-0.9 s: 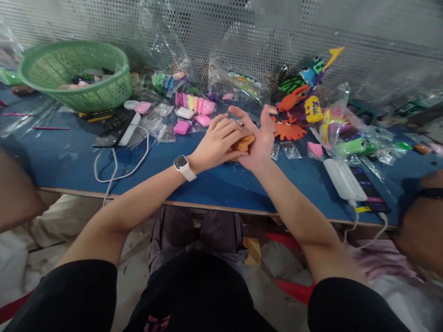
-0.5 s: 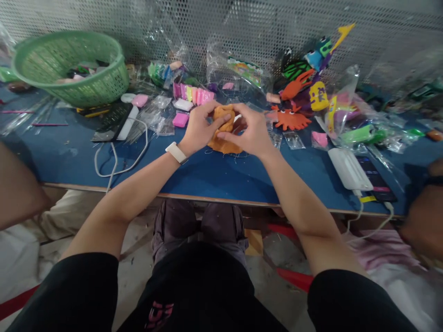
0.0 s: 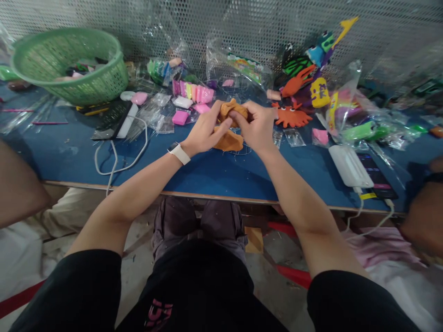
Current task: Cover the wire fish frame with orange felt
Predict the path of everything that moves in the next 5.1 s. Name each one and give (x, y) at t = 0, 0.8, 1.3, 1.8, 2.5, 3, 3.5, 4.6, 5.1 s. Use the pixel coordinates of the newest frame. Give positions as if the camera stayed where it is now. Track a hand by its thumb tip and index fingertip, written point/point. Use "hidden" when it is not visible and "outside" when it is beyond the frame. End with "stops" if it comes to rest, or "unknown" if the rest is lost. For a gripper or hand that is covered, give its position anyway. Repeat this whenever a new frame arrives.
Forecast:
orange clay lump: (233, 111) (232, 115) (228, 108) (223, 115) (226, 112) (229, 108) (280, 95) (244, 126) (239, 124)
small orange clay scrap: hidden hidden hidden hidden hidden hidden (182, 107) (167, 135) (167, 135)
left hand: (232, 120)/(229, 116) (231, 119)/(227, 122) (210, 91)/(217, 110) (231, 117)/(232, 113) (221, 111)/(231, 104) (221, 98)/(228, 99) (195, 108)/(192, 111) (223, 126)/(232, 113) (239, 135)/(246, 121)
right hand: (229, 114)/(230, 116) (236, 105)/(226, 118) (244, 102)/(227, 96) (230, 113)/(216, 103) (222, 123)/(222, 98) (261, 93)/(244, 106) (282, 78)/(281, 95) (239, 101)/(239, 103) (220, 123)/(224, 106)

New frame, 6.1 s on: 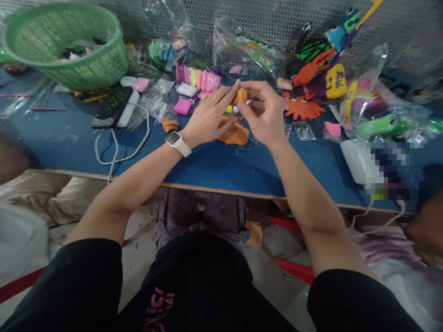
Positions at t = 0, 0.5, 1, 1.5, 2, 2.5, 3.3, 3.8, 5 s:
orange clay lump: (241, 96) (276, 86) (270, 89) (266, 90) (265, 93) (255, 121) (253, 129) (253, 132) (252, 133)
wire fish frame with orange covering: (235, 136) (241, 138) (232, 149) (232, 151) (227, 146) (228, 142) (231, 140) stops
left hand: (241, 116)/(244, 97) (246, 137)/(245, 127) (239, 134)/(240, 138) (242, 143)/(243, 140) (229, 124)/(227, 113) (217, 145)/(228, 119) (236, 152)/(245, 115) (236, 128)/(244, 113) (239, 151)/(247, 119)
right hand: (234, 105)/(242, 92) (292, 68)/(275, 90) (292, 63)/(269, 90) (286, 70)/(251, 77) (277, 74)/(248, 91) (245, 101)/(245, 120) (237, 142)/(237, 133) (237, 147)/(242, 140) (235, 148)/(245, 144)

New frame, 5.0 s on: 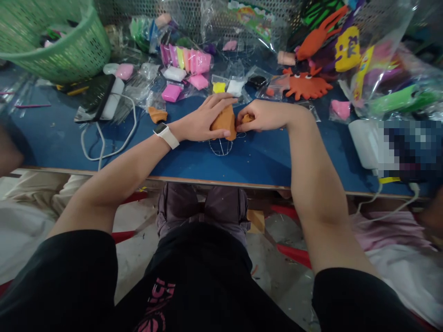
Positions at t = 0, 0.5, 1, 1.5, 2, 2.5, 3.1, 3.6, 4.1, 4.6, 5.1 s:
orange clay lump: (247, 118) (247, 115) (247, 100) (224, 95) (226, 93) (222, 87) (225, 85) (227, 96) (225, 91) (226, 90) (222, 89)
left hand: (231, 139)/(241, 103) (227, 131)/(236, 99) (229, 116)/(235, 90) (222, 95)/(225, 88) (227, 103)/(231, 86) (224, 86)/(218, 98) (225, 96)/(224, 81) (219, 103)/(219, 105) (221, 104)/(234, 76) (216, 97)/(228, 81) (221, 101)/(230, 78)
right hand: (229, 136)/(240, 131) (229, 128)/(239, 125) (225, 112)/(230, 99) (217, 109)/(213, 69) (218, 95)/(229, 99) (219, 101)/(214, 80) (228, 82)/(223, 72) (211, 99)/(225, 89) (229, 82)/(230, 76) (215, 93)/(221, 84) (221, 82)/(227, 102)

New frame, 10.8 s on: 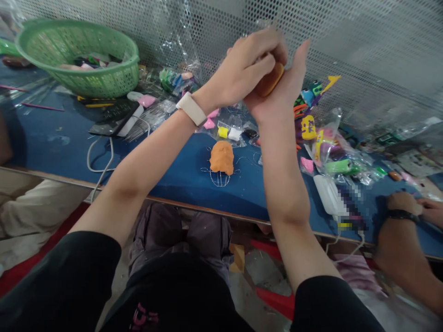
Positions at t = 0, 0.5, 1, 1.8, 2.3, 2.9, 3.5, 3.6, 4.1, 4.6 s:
orange clay lump: (269, 79) (231, 115) (236, 128) (234, 131) (235, 130) (236, 124) (234, 125) (232, 127) (230, 127) (227, 126)
left hand: (273, 63)/(284, 70) (247, 111)/(238, 108) (237, 132)/(233, 132) (231, 133)/(222, 139) (226, 133)/(225, 136) (227, 131)/(229, 131) (229, 127)/(225, 131) (228, 128)/(224, 131) (228, 130)/(227, 129) (227, 128)/(228, 130)
right hand: (280, 18)/(243, 47) (237, 103)/(233, 107) (236, 125)/(233, 126) (236, 129)/(232, 127) (230, 132)/(229, 128) (234, 128)/(232, 126) (227, 132)/(227, 123) (226, 134)/(227, 125) (224, 133)/(227, 125) (221, 136)/(225, 122)

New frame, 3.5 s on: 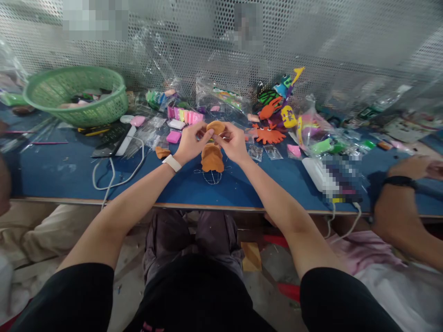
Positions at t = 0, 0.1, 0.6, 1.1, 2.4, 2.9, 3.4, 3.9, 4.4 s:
orange clay lump: (216, 128) (215, 130) (213, 130) (210, 131) (212, 136) (213, 133) (214, 136) (214, 131) (214, 136)
right hand: (210, 135)/(210, 128) (209, 137)/(210, 129) (208, 137)/(210, 129) (207, 139)/(208, 127) (211, 133)/(213, 138) (216, 130)/(214, 137) (217, 127)/(216, 136) (212, 132)/(215, 139) (210, 134)/(217, 145)

